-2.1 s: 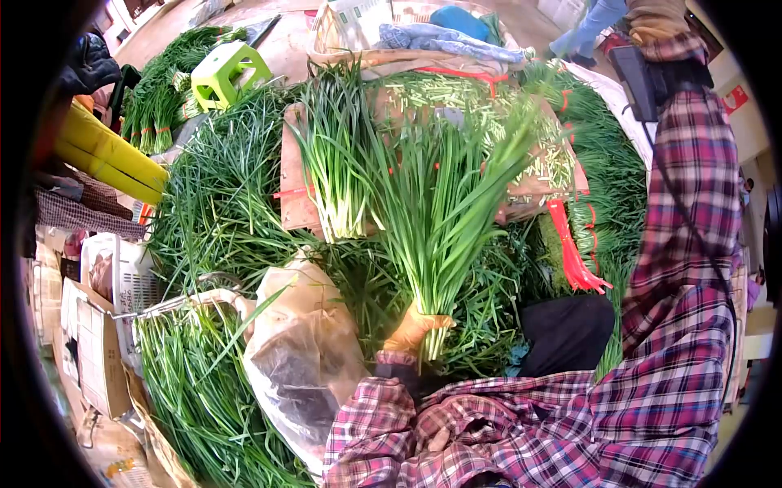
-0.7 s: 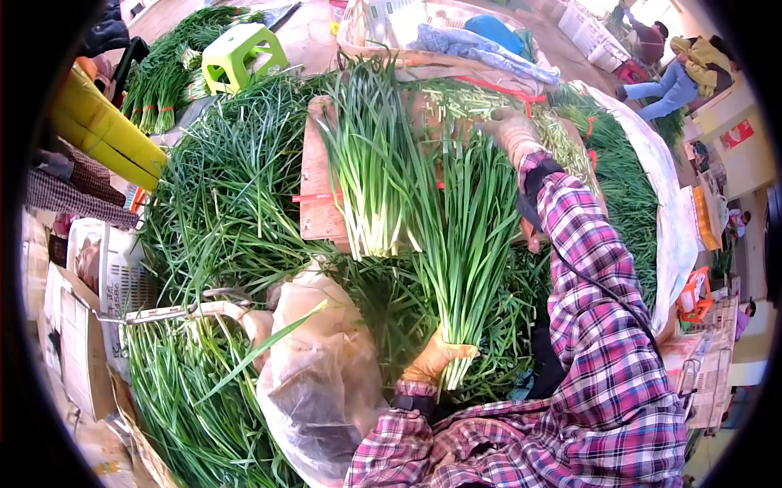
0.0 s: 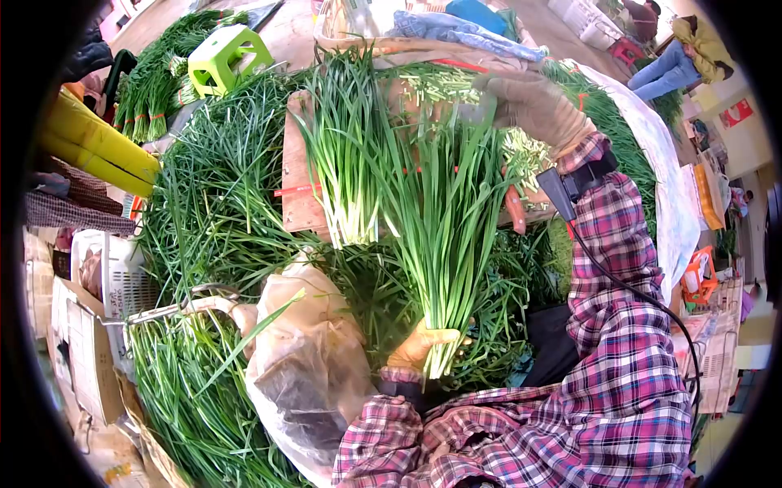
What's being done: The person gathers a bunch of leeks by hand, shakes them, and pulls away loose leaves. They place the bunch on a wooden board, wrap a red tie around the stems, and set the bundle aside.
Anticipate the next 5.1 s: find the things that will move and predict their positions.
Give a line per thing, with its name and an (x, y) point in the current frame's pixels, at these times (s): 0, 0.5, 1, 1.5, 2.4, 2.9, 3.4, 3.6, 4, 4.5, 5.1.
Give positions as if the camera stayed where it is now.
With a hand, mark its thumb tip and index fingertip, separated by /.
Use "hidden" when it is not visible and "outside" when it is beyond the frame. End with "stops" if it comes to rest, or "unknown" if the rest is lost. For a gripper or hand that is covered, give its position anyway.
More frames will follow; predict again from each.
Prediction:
bunch of leeks: (445, 232) (447, 235) (446, 234) (453, 249) (456, 250) (452, 244) (459, 253) (466, 258) (473, 252) (482, 249) (476, 247)
single leek stalk: hidden hidden (509, 168) (538, 244) (532, 170) (189, 165) hidden hidden hidden hidden hidden
left hand: (456, 333)/(463, 309) (457, 338)/(459, 314) (450, 327)/(463, 307) (457, 334)/(462, 310) (459, 333)/(460, 313) (455, 333)/(458, 307) (453, 330)/(467, 314) (458, 327)/(473, 312) (490, 329)/(481, 311) (480, 319)/(481, 311) (478, 318)/(470, 301)
right hand: (496, 85)/(478, 82) (465, 115)/(478, 111) (511, 97)/(514, 93) (561, 99)/(543, 98) unknown

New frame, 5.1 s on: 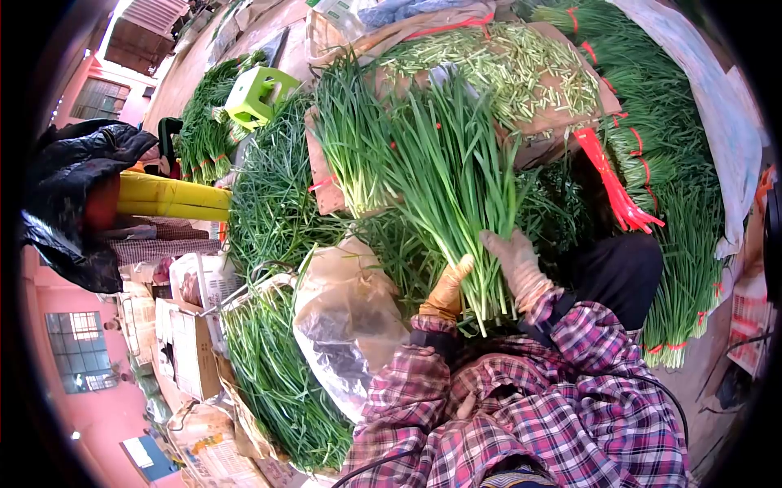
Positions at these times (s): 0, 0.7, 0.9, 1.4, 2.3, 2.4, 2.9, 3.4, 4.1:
bunch of leeks: (457, 189) (435, 189) (449, 198) (466, 180) (483, 201) (474, 213) (272, 82) (346, 124) (347, 131)
left hand: (467, 255)/(475, 242) (472, 278)/(467, 251) (480, 301)/(471, 277) (488, 312)/(482, 289) (494, 314)/(486, 279) (496, 313)/(503, 273) (288, 107)/(314, 103) (359, 143)/(362, 143) (351, 161)/(333, 152)
right hand: (480, 233)/(490, 221) (477, 257)/(492, 206) (478, 265)/(468, 234) (502, 238)/(494, 210) (520, 218)/(501, 204) (548, 194)/(511, 179) (469, 229)/(458, 219) (424, 195)/(418, 195) (376, 163)/(389, 159)

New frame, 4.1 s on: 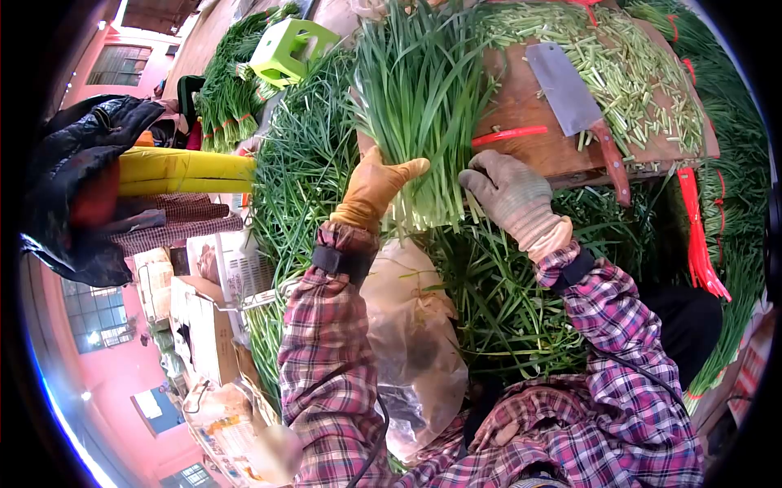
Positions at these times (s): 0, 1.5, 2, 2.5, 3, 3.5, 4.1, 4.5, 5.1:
bunch of leeks: (423, 116) (416, 133) (416, 133) (416, 133) (416, 133) (396, 132) (378, 110) (380, 113) (387, 111)
red tie: (507, 134) (507, 134) (507, 134) (500, 124) (491, 116) (468, 97) (381, 139) stops
left hand: (427, 161)/(396, 138) (367, 176)/(367, 168) (383, 172)/(382, 166) (346, 172)/(354, 175) (354, 159)/(355, 161) (351, 150)/(352, 148) (378, 146)/(381, 138) (374, 146)/(377, 140) (381, 154)/(372, 144)
right hand: (466, 173)/(481, 167) (433, 309)/(423, 299) (432, 291)/(426, 295) (496, 115)/(493, 118) (487, 100)/(491, 101) (442, 108)/(441, 100) (375, 150)/(364, 135) (374, 149)/(365, 132) (374, 151)/(379, 141)

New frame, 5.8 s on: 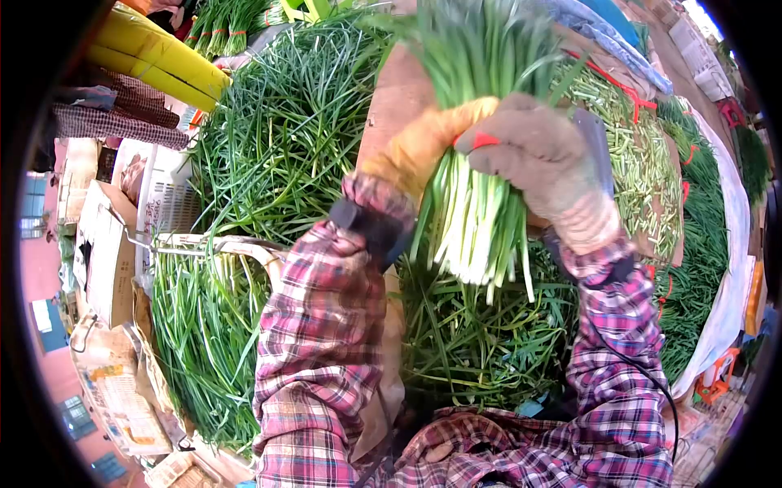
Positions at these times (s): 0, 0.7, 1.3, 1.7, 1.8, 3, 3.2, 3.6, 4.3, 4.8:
bunch of leeks: (486, 104) (542, 56) (542, 120) (562, 115) (562, 121) (563, 113) (550, 120) (529, 129) (523, 132) (523, 132)
red tie: (481, 140) (507, 77) (507, 95) (506, 108) (507, 110) (484, 108) (500, 158) (507, 212) stops
left hand: (491, 104)/(502, 98) (523, 85)/(508, 46) (467, 202)/(445, 107) (444, 145)/(454, 97) (439, 153)/(448, 102) (477, 135)/(460, 114) (485, 149)/(457, 112) (469, 165)/(443, 86) (221, 417)/(189, 400) (294, 452)/(269, 446)
right hand: (475, 165)/(476, 142) (484, 106)/(484, 83) (495, 98)/(493, 98) (515, 97)/(517, 102) (512, 102)/(512, 107) (484, 107)/(487, 101) (502, 165)/(509, 145) (487, 250)/(500, 205) (268, 411)/(245, 388) (234, 429)/(222, 413)

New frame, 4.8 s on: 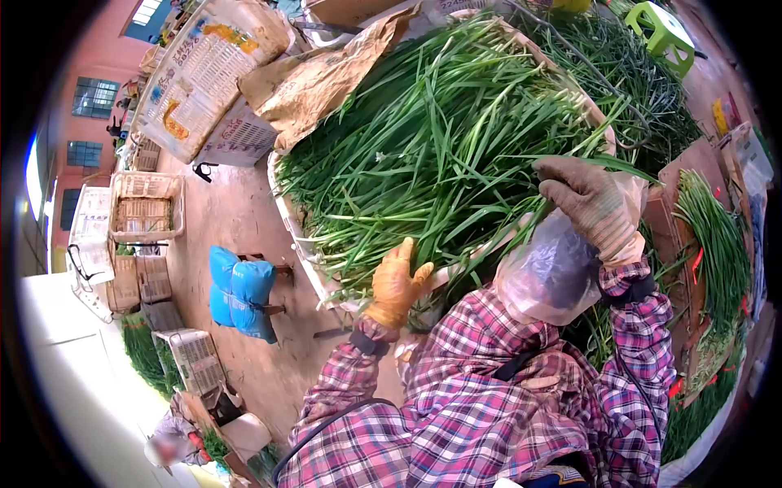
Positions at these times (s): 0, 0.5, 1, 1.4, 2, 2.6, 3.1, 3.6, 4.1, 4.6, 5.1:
bunch of untrimmed leeks: hidden hidden hidden hidden (478, 95) (471, 90) (467, 93) (468, 64) (451, 51) (490, 72) (569, 63)
left hand: (431, 264)/(408, 235) (454, 199)/(437, 159) (562, 127)/(541, 93) (496, 51)/(466, 11) (503, 64)/(468, 29) (485, 53)/(468, 24) (488, 61)/(472, 36) (474, 37)/(465, 15) (502, 79)/(473, 21) (501, 32)/(499, 47) (493, 75)/(497, 78)
right hand: (549, 185)/(542, 162) (605, 142)/(603, 142) (576, 104)/(585, 118) (577, 111)/(589, 99) (579, 113)/(584, 89) (576, 106)/(591, 94) (580, 113)/(590, 102) (533, 79)/(544, 68) (490, 29)/(489, 27) (514, 34)/(522, 26) (647, 6)/outside

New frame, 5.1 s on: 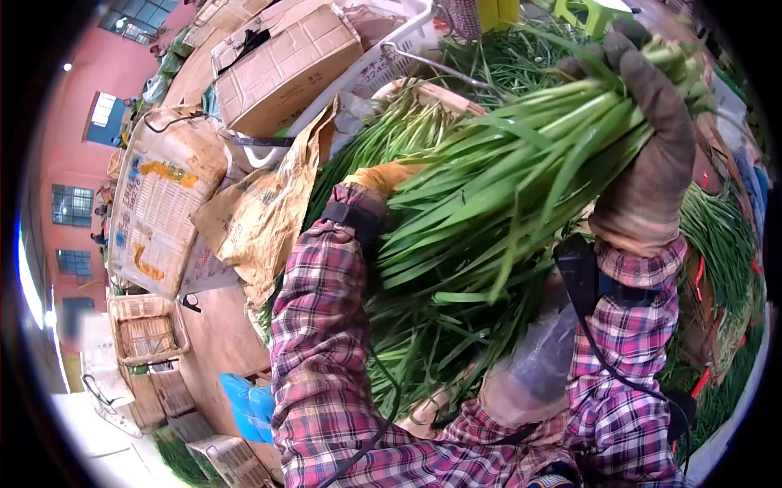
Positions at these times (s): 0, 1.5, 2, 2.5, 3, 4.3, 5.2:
bunch of untrimmed leeks: (525, 165) hidden hidden hidden (749, 294) hidden (569, 408)
single leek stalk: hidden hidden hidden (645, 403) (301, 472) hidden hidden
left hand: (437, 181)/(443, 175) (602, 439)/(686, 350) (673, 440)/(692, 376) (624, 417)/(628, 401) (265, 467)/(289, 475) (665, 338)/(656, 289) (540, 440)/(582, 401)

